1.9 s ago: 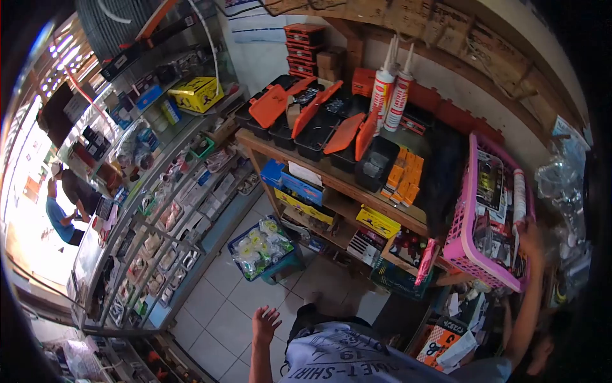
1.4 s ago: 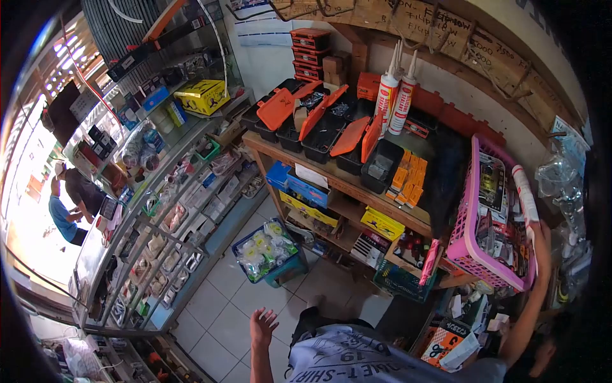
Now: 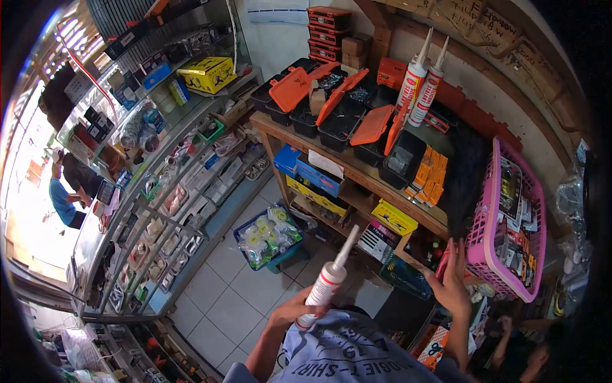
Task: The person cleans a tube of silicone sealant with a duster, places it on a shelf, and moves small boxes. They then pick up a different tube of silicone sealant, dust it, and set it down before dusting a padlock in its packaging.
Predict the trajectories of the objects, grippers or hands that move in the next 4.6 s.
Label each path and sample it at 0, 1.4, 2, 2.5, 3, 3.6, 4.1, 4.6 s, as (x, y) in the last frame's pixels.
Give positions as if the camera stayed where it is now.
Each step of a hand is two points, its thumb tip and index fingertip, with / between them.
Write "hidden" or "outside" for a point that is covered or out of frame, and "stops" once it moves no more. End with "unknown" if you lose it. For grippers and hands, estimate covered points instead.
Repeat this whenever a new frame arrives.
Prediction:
white silicone sealant tube: (323, 290) (289, 279) (286, 275) (289, 280) stops
black feather duster: (463, 187) (323, 248) (347, 244) (357, 252) (360, 259) (365, 238) (349, 256) (359, 242)
left hand: (324, 311)/(331, 297) (285, 285)/(305, 286) (276, 283)/(299, 284) (280, 288)/(302, 290) (278, 290)/(300, 293) stops
right hand: (426, 277)/(450, 241) (374, 301)/(374, 290) (398, 291)/(399, 290) (407, 299)/(413, 306) (406, 295)/(411, 298) (408, 294)/(410, 292) (404, 300)/(404, 295) (410, 297)/(408, 283)

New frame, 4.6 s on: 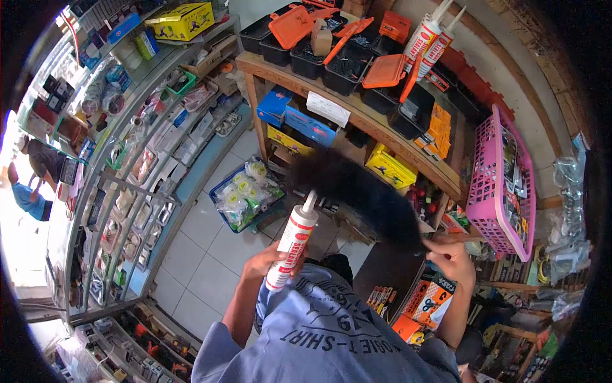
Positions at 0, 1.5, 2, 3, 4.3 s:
white silicone sealant tube: (294, 244) (355, 244) (378, 259) (396, 268) (385, 276)
black feather duster: (368, 194) (419, 232) (422, 263) (433, 253) (432, 299)
left hand: (283, 255)/(305, 253) (358, 230)/(366, 237) (386, 256)/(386, 257) (402, 239)/(403, 274) (396, 271)/(394, 276)
right hand: (431, 252)/(427, 237) (456, 289)/(456, 275) (437, 321)/(440, 309) (441, 308)/(439, 301) (448, 349)/(455, 335)

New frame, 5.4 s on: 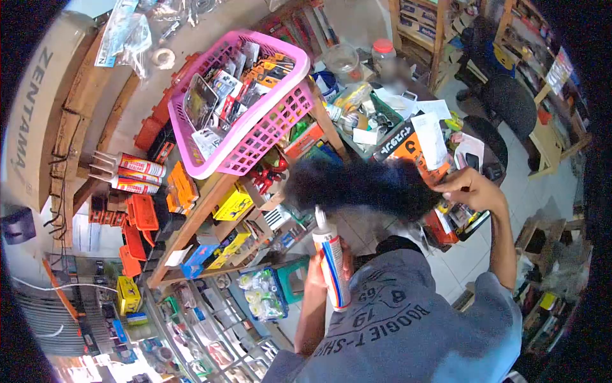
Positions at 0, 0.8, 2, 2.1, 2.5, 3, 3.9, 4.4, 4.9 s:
white silicone sealant tube: (332, 265) (345, 252) (345, 260) (343, 263) (346, 260) (344, 259) (345, 251) stops
black feather duster: (368, 187) (382, 212) (391, 177) (390, 213) (391, 180) (392, 189) (397, 183) (395, 180) (385, 194)
left hand: (312, 253)/(343, 248) (323, 233)/(357, 232) (328, 242)/(356, 234) (324, 243)/(351, 233) (325, 243)/(352, 236) (329, 244)/(356, 230) (329, 243)/(355, 234) (332, 241)/(355, 230) (328, 233)/(349, 230)
right hand: (448, 197)/(436, 189) (458, 193)/(446, 185) (461, 199)/(449, 191) (461, 204)/(449, 197) (462, 202)/(452, 194) (461, 203)/(452, 194) (464, 198)/(455, 190) (460, 198)/(451, 189) (450, 199)/(442, 192)

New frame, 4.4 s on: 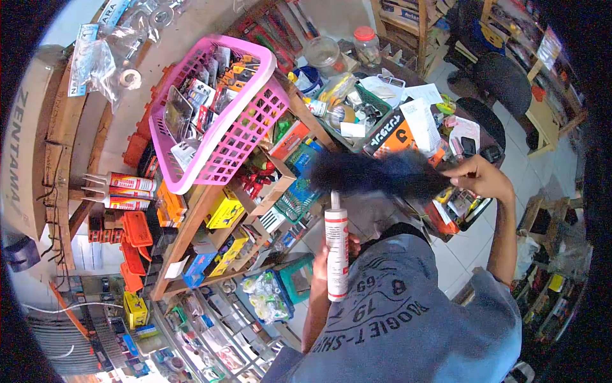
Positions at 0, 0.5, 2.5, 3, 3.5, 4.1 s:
white silicone sealant tube: (337, 252) (335, 251) (292, 251) (294, 259) (284, 281) (260, 307)
black feather duster: (382, 175) (374, 191) (357, 237) (355, 266) (315, 274) (307, 277)
left hand: (321, 244)/(346, 230) (317, 236)/(339, 231) (275, 247)/(286, 234) (276, 262)/(289, 245) (273, 285)/(275, 276) (248, 311)/(250, 294)
right hand: (456, 189)/(445, 180) (444, 191)/(436, 184) (410, 198)/(400, 196) (393, 215)/(384, 214) (338, 221)/(331, 226) (314, 220)/(309, 224)

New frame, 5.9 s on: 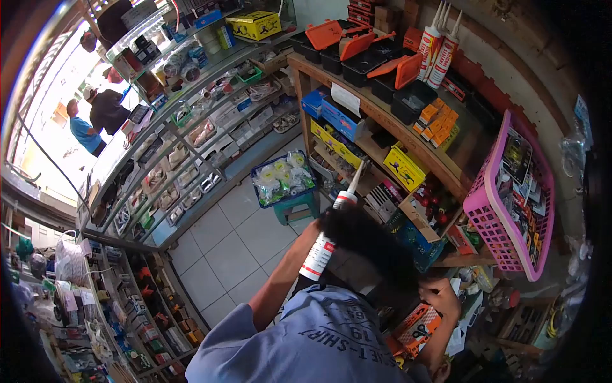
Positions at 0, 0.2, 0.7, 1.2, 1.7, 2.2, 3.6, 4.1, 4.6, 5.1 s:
white silicone sealant tube: (326, 241) (331, 229) (335, 226) (343, 223) (335, 245) (343, 246) (354, 244) (342, 259) (347, 253) (362, 249)
black feather duster: (373, 245) (369, 257) (355, 283) (369, 273) (377, 250) (384, 249) (365, 289) (377, 268) (390, 253) (376, 291)
left hand: (322, 212)/(338, 215) (325, 213)/(341, 220) (331, 219)/(339, 223) (336, 213)/(351, 216) (335, 226)/(345, 232) (341, 225)/(354, 227) (349, 229)/(368, 242) (348, 234)/(358, 247) (344, 234)/(356, 243) (359, 240)/(368, 244)
right hand: (421, 294)/(416, 287) (422, 290)/(416, 282) (417, 294)/(414, 289) (423, 292)/(420, 285) (421, 293)/(418, 286) (420, 296)/(418, 288) (419, 307)/(416, 301) (417, 309)/(414, 301) (422, 306)/(419, 297) (423, 314)/(420, 306)

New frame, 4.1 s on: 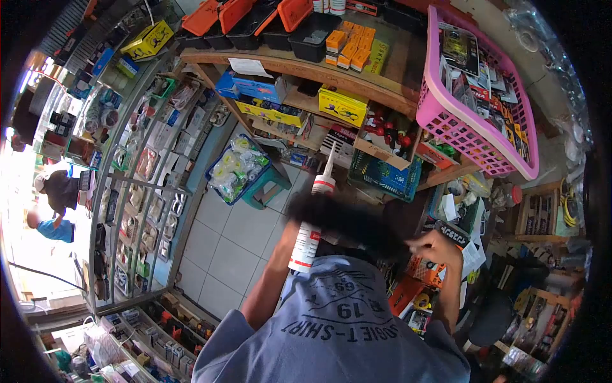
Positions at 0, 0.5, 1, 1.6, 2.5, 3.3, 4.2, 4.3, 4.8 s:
white silicone sealant tube: (311, 228) (313, 220) (326, 210) (276, 200) (245, 175) (241, 176) (260, 158) (265, 156) (244, 146)
black feather duster: (352, 222) (360, 201) (361, 246) (387, 192) (333, 239) (338, 230) (340, 243) (342, 232) (404, 196)
left hand: (305, 201)/(322, 208) (300, 203)/(319, 206) (317, 203)/(331, 202) (260, 184)/(278, 175) (229, 164)/(237, 150) (223, 165)/(229, 147) (240, 139)/(249, 118) (245, 136)/(254, 117) (223, 130)/(231, 120)
right hand: (414, 248)/(406, 241) (417, 243)/(410, 235) (421, 252)/(416, 244) (429, 245)/(425, 246) (382, 276)/(375, 269) (385, 277)/(379, 270) (382, 284)/(380, 282) (382, 282)/(377, 275) (417, 262)/(420, 253)

